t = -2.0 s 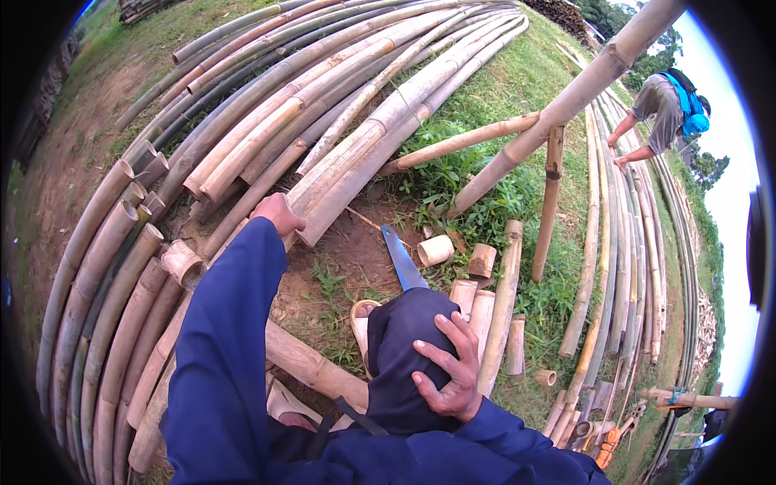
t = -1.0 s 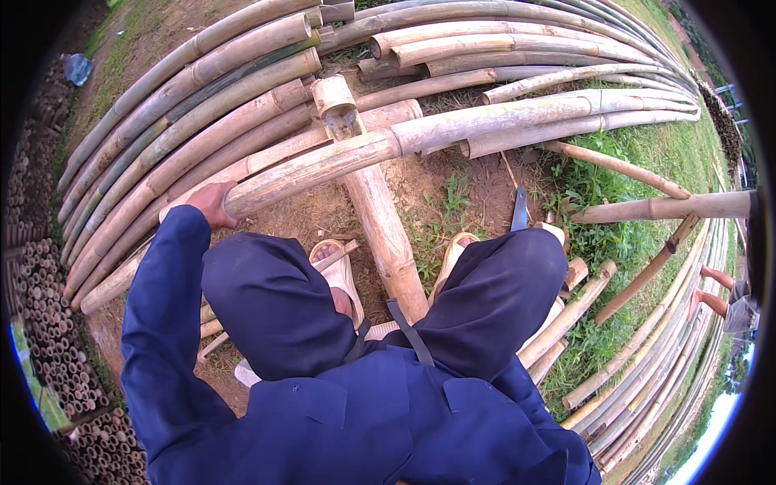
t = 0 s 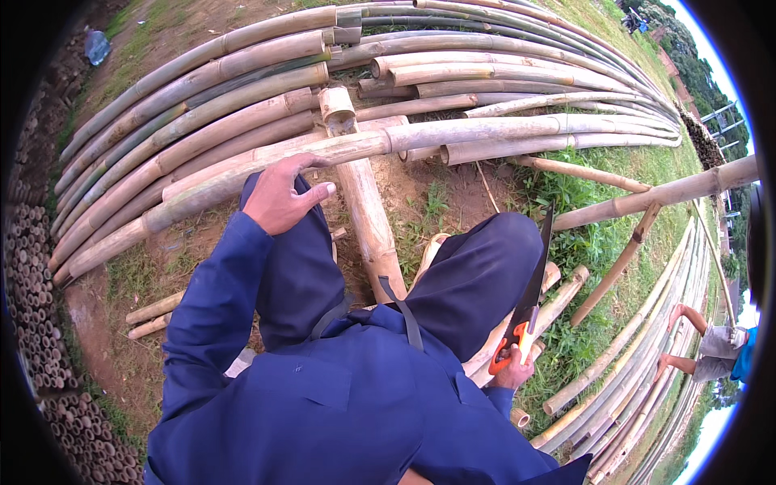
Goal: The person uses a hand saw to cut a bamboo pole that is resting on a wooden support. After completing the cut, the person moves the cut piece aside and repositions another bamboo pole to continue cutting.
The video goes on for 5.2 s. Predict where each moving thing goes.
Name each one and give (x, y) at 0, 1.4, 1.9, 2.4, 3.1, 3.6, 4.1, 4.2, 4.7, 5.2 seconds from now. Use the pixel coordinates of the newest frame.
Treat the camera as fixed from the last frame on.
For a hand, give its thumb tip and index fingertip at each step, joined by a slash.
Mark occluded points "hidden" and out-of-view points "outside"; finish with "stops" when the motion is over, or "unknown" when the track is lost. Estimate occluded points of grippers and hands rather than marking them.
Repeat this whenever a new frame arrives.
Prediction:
hand saw with orange-yellow handle: (529, 303) (400, 178) (403, 181) (408, 193) (404, 181) (393, 150) (409, 200) (403, 152) (393, 145) (393, 144)
left hand: (329, 189)/(323, 160) (249, 183)/(249, 166) (253, 185)/(250, 166) (252, 187)/(249, 168) (252, 187)/(252, 166) (259, 180)/(255, 155) (254, 178)/(254, 164) (254, 176)/(254, 160) (257, 181)/(256, 160) (265, 184)/(257, 157)
right hand: (515, 345)/(516, 338) (405, 239)/(410, 233) (410, 244)/(412, 237) (418, 261)/(417, 253) (409, 239)/(412, 233) (393, 198)/(398, 193) (418, 257)/(418, 242) (408, 214)/(409, 208) (398, 203)/(401, 202) (400, 203)/(401, 198)

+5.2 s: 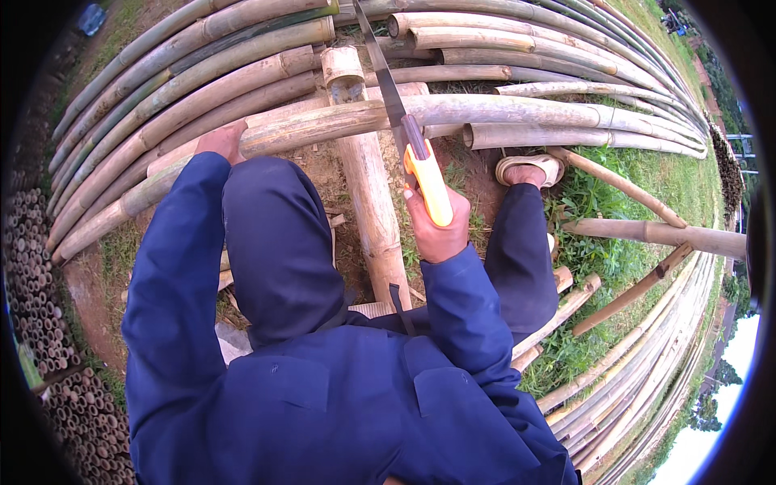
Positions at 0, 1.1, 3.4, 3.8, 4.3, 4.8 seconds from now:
long pale bamboo pole: (417, 110) (435, 115) (417, 115) (414, 107) stops
hand saw with orange-yellow handle: (405, 126) (413, 193) (426, 238) (408, 149) (402, 132) (402, 119)
left hand: (252, 160)/(243, 128) (359, 144)/(338, 123) (351, 137)/(335, 113) (353, 134)/(337, 109) (355, 134)/(341, 106) (354, 134)/(343, 105)
right hand: (407, 202)/(409, 195) (409, 250)/(415, 248) (424, 286)/(424, 278) (407, 231)/(411, 230) (403, 211)/(408, 214) (401, 190)/(406, 196)

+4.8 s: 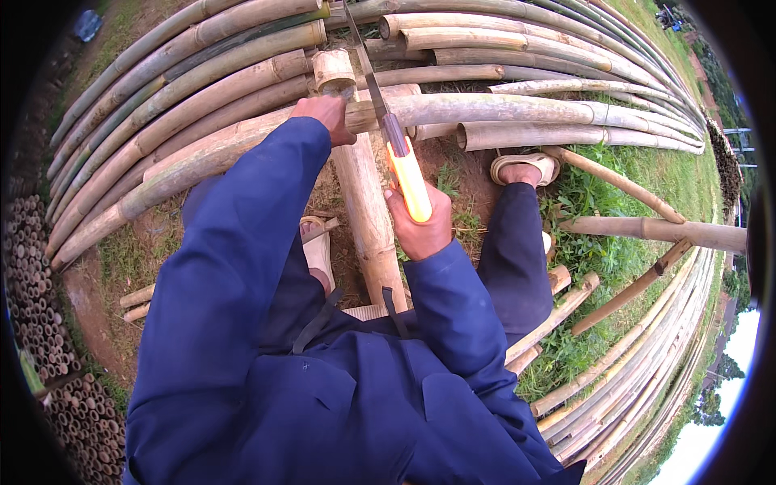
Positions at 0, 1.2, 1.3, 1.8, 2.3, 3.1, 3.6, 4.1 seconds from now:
hand saw with orange-yellow handle: (389, 124) (402, 184) (422, 265) (419, 246) (408, 216) (398, 163) (405, 197) (418, 237)
right hand: (391, 194)/(396, 200) (404, 264)/(408, 260) (419, 321)/(424, 302) (417, 312)/(423, 292) (409, 289)/(414, 273) (402, 237)/(407, 233) (407, 263)/(411, 258) (417, 293)/(421, 285)

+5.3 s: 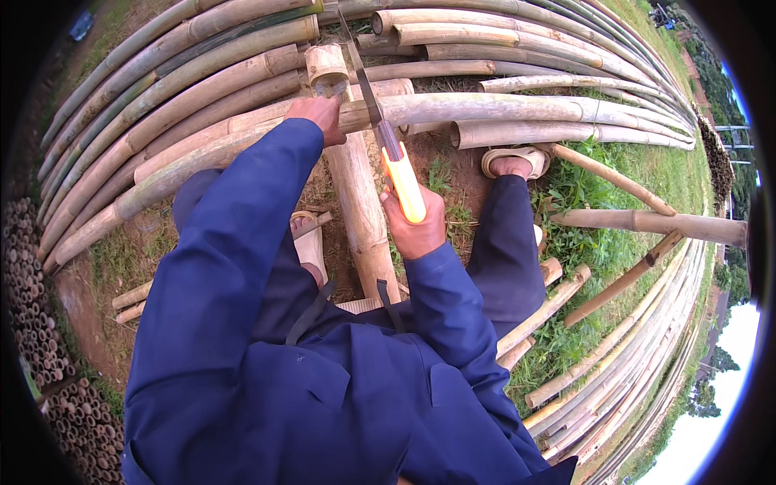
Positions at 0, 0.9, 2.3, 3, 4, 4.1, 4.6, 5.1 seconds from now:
hand saw with orange-yellow handle: (383, 131) (417, 258) (373, 145) (383, 154) (403, 230) (383, 165) (393, 200) (403, 239)
right hand: (386, 209)/(393, 214) (412, 316)/(419, 290) (367, 201)/(377, 193) (386, 220)/(390, 216) (404, 283)/(407, 268) (385, 222)/(390, 221) (394, 257)/(399, 251) (403, 293)/(409, 274)

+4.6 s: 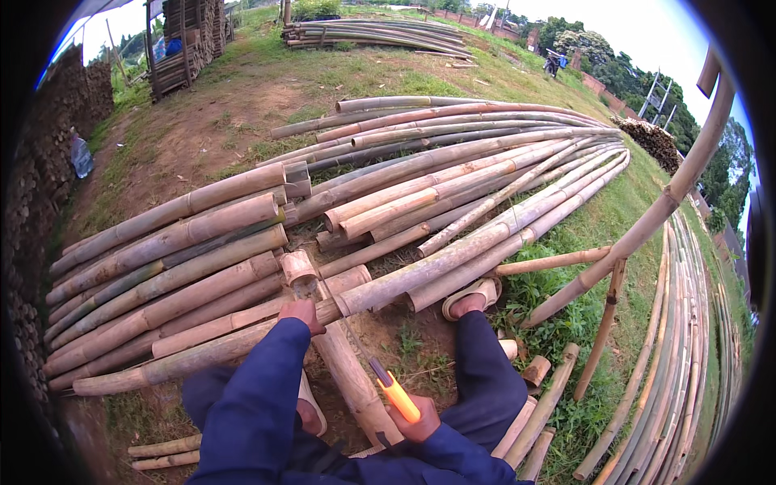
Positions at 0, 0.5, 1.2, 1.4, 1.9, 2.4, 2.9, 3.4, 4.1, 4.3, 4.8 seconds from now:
hand saw with orange-yellow handle: (372, 363) (387, 389) (350, 326) (358, 353) (344, 322) (341, 312) (351, 328) (365, 366) (341, 319) (358, 359) (354, 325)
right hand: (384, 403)/(387, 399) (398, 429)/(399, 414) (359, 373)/(366, 371) (374, 400)/(377, 394) (355, 367)/(360, 365) (350, 356)/(356, 355) (361, 372)/(365, 366) (376, 405)/(378, 396) (350, 368)/(355, 366) (373, 404)/(373, 395) (365, 372)/(369, 371)

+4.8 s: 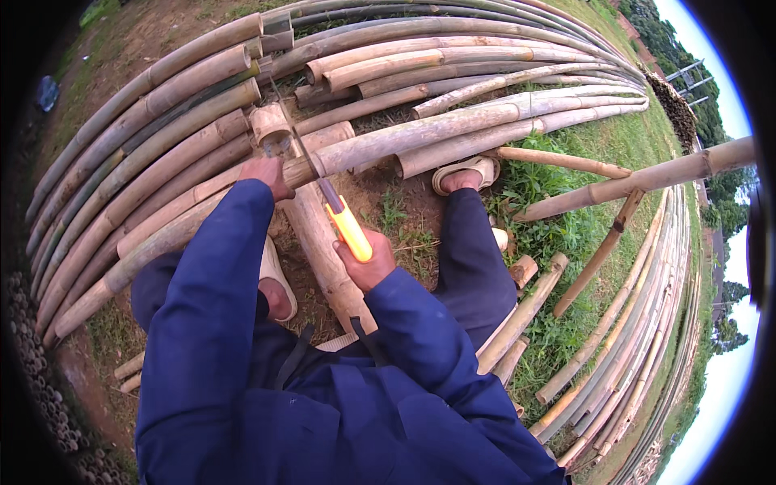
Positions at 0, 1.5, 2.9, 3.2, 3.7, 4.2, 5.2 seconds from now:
hand saw with orange-yellow handle: (326, 189) (332, 214) (365, 268) (325, 183) (332, 196) (339, 216) (346, 235)
right hand: (337, 249)/(342, 248) (348, 272)/(351, 265) (373, 323)/(375, 303) (340, 251)/(345, 244) (345, 257)/(349, 249) (356, 272)/(358, 263) (361, 293)/(363, 281)

